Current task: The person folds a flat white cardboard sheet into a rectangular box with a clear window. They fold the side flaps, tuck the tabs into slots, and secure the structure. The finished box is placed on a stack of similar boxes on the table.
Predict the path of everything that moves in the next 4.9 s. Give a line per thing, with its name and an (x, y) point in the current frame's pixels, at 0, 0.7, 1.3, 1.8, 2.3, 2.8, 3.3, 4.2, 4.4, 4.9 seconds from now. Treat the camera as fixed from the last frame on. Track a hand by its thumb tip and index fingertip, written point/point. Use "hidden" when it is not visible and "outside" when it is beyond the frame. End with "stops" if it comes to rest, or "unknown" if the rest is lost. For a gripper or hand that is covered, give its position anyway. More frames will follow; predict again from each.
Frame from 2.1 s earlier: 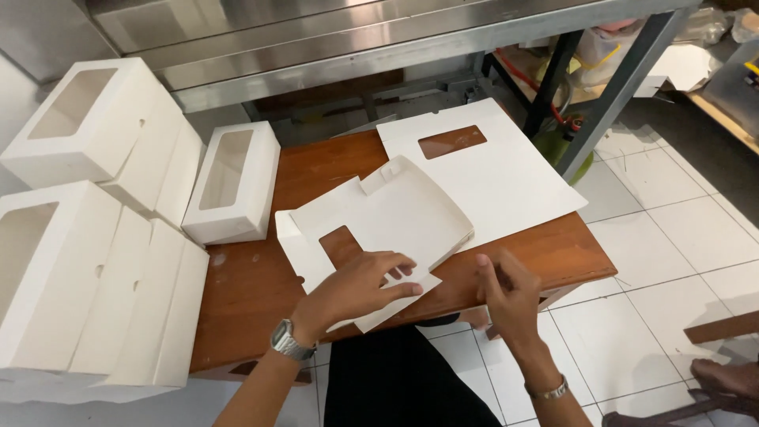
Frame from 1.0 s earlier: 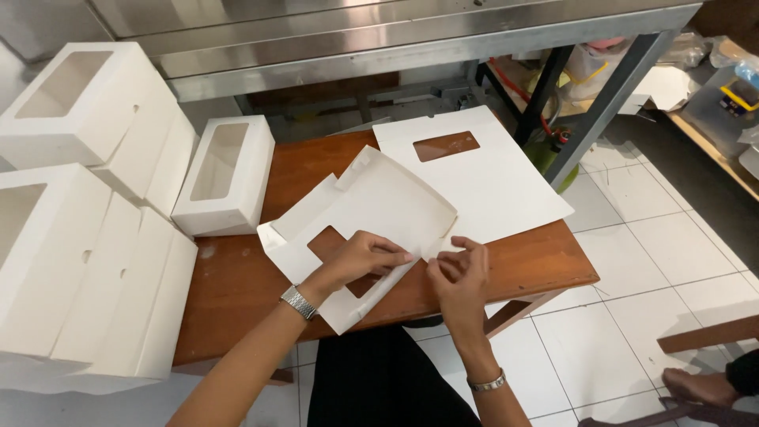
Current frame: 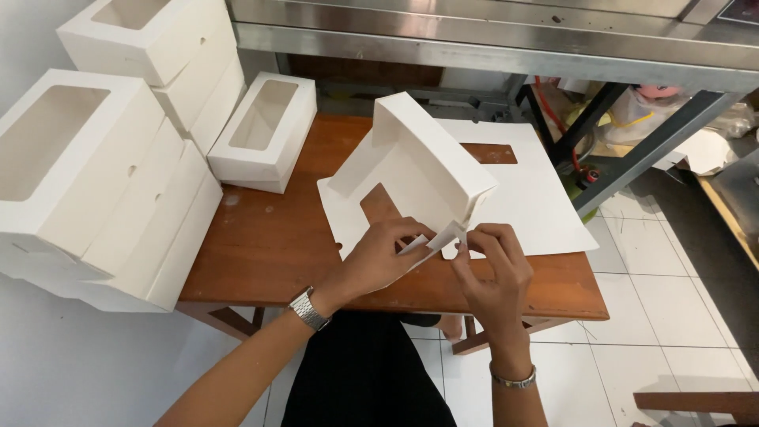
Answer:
white folding cardboard box with window: (406, 187) (399, 198) (396, 206) (386, 204) (388, 202) (373, 195) (427, 174) (479, 210) stops
left hand: (434, 246)/(442, 238) (449, 217)/(449, 212) (452, 211)/(453, 209) (452, 192)/(450, 190) (451, 190)/(451, 186) (481, 210)/(443, 187) (421, 239)/(428, 259) (410, 216)/(395, 226) (412, 211)/(401, 219) (405, 204)/(398, 226)
right hand: (465, 243)/(462, 241) (477, 213)/(468, 208) (471, 200)/(465, 197) (466, 192)/(458, 186) (452, 211)/(446, 187) (451, 230)/(448, 200) (500, 254)/(487, 275) (426, 240)/(418, 231) (407, 211)/(410, 215) (405, 211)/(404, 217)

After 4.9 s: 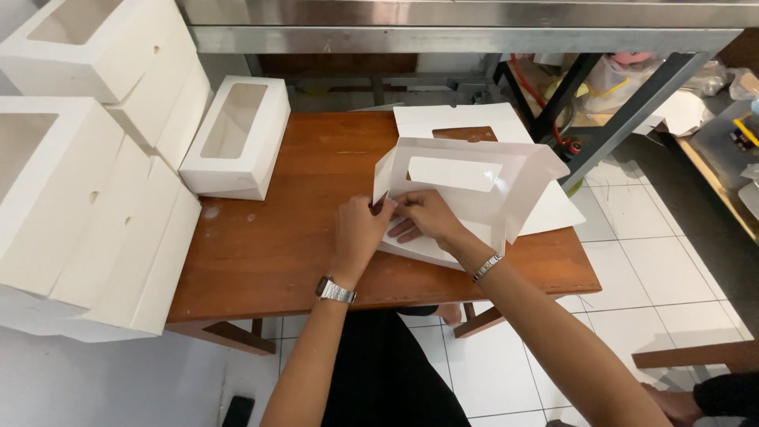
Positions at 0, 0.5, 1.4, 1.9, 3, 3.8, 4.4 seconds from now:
white folding cardboard box with window: (463, 199) (446, 201) (417, 208) (413, 192) (408, 190) (400, 185) (424, 165)
left hand: (386, 198)/(382, 221) (368, 192)/(359, 202) (341, 209)/(315, 207) (350, 187)/(329, 175) (436, 258)/(448, 252) (431, 253)/(450, 238) (401, 240)/(423, 237)
right hand: (387, 205)/(387, 211) (402, 219)/(401, 222) (546, 212)/(528, 238) (517, 258)/(496, 282) (470, 227)/(464, 233) (446, 263)/(454, 224) (444, 226)/(460, 228)

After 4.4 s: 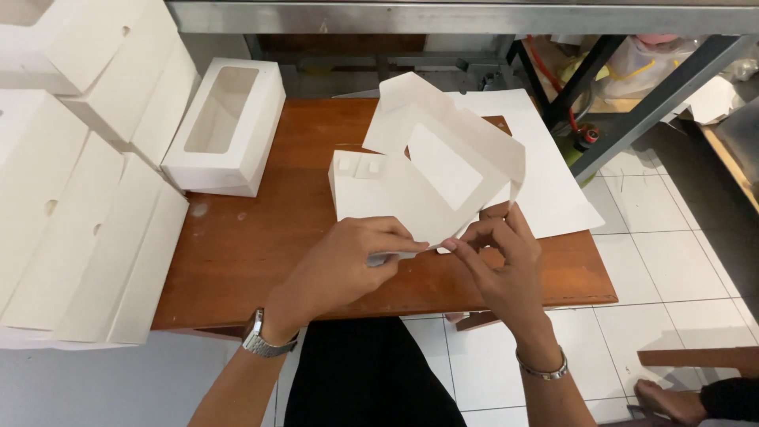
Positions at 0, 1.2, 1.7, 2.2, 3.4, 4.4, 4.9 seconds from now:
white folding cardboard box with window: (427, 172) (336, 239) (354, 263) (355, 275) (335, 259) (332, 242) (331, 238)
left hand: (398, 260)/(423, 256) (375, 241)/(405, 230) (391, 256)/(402, 237) (396, 255)/(404, 231) (410, 239)/(402, 251) (359, 243)/(356, 246) (345, 240)/(345, 242)
right hand: (448, 239)/(466, 242) (432, 241)/(440, 219) (437, 229)/(433, 216) (441, 231)/(435, 227) (428, 241)/(428, 231) (420, 234)/(417, 229) (414, 231)/(408, 223)

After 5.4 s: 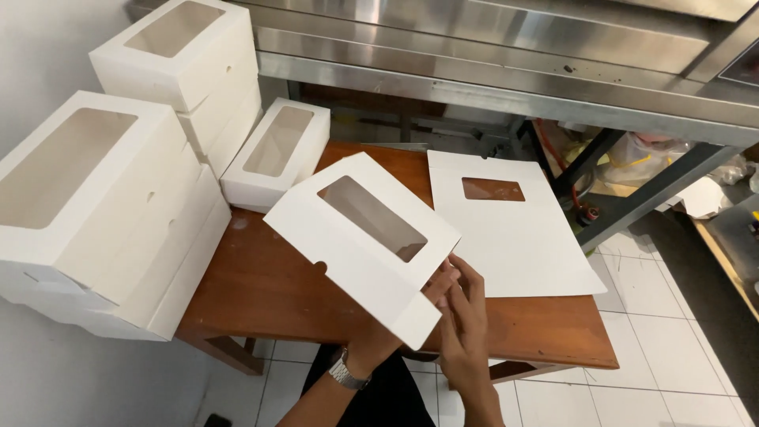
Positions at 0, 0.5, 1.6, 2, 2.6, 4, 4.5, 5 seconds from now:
white folding cardboard box with window: (365, 241) (392, 211) (419, 188) (462, 169) (452, 149) (430, 158) (440, 161) (436, 161)
left hand: (423, 265)/(429, 267) (417, 263)/(425, 270) (456, 143)/(476, 137) (473, 138)/(483, 130) (460, 131)/(444, 115) (456, 169)/(443, 125) (467, 172)/(455, 122) (443, 151)/(435, 148)
right hand: (446, 300)/(439, 263) (463, 314)/(502, 265) (469, 168)/(480, 152) (507, 159)/(510, 164) (481, 157)/(484, 152) (467, 168)/(461, 166) (480, 161)/(475, 168) (468, 162)/(467, 168)

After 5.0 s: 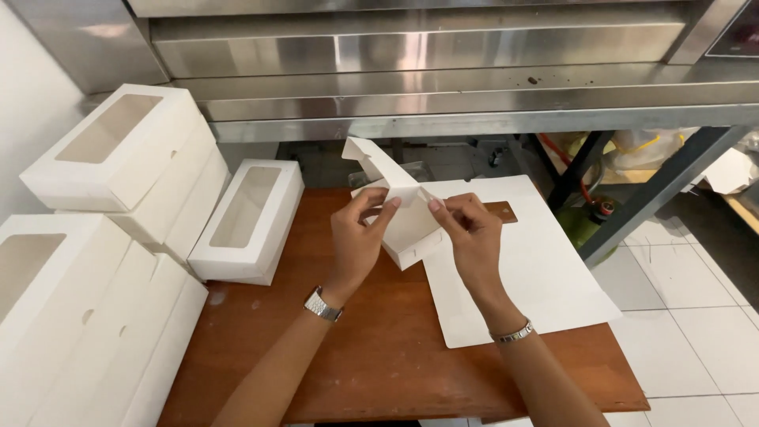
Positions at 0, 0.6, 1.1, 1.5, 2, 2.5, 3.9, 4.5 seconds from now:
white folding cardboard box with window: (397, 208) (376, 204) (362, 206) (355, 210) (353, 207) (359, 210) (344, 220) (338, 221)
left hand: (401, 197)/(395, 194) (404, 216)/(399, 214) (406, 221)/(403, 215) (405, 224)/(403, 212) (396, 216)/(395, 211) (403, 225)/(402, 218) (405, 221)/(402, 213) (398, 224)/(400, 220)
right hand: (431, 204)/(432, 208) (419, 217)/(418, 214) (416, 216)/(413, 212) (414, 217)/(410, 214) (409, 220)/(411, 213) (416, 219)/(413, 220) (409, 221)/(407, 218) (407, 227)/(403, 230)

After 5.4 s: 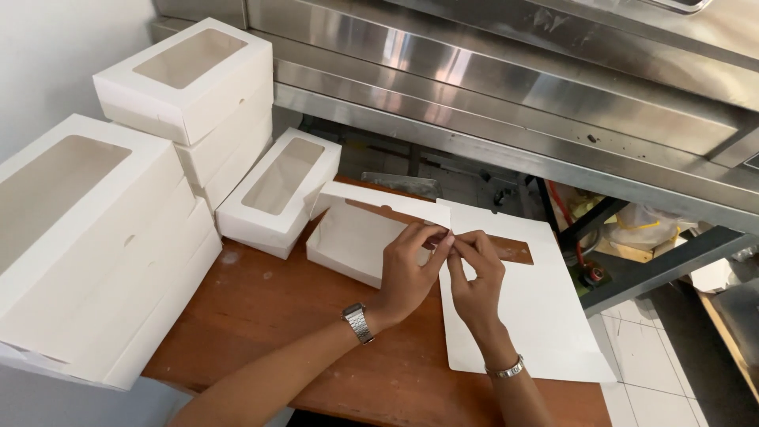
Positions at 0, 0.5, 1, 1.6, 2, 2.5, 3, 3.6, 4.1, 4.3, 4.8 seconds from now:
white folding cardboard box with window: (374, 234) (424, 216) (475, 226) (504, 261) (500, 265) (495, 264) (502, 272) (452, 239) (440, 224) (435, 219) (412, 202)
left hand: (453, 239)/(450, 233) (468, 271)/(477, 269) (438, 263)/(442, 271) (438, 253)/(435, 251) (438, 256)/(435, 256) (426, 247)/(417, 254) (431, 256)/(425, 258) (387, 221)/(386, 221) (421, 235)/(416, 218) (451, 281)/(440, 272) (430, 247)/(423, 269)
right hand: (452, 244)/(440, 241) (543, 243)/(526, 231) (455, 267)/(443, 262) (433, 256)/(431, 256) (426, 260)/(423, 261) (427, 259)/(423, 255) (432, 258)/(430, 254) (434, 275)/(431, 271) (487, 285)/(475, 268) (468, 282)/(457, 267) (434, 265)/(440, 263)

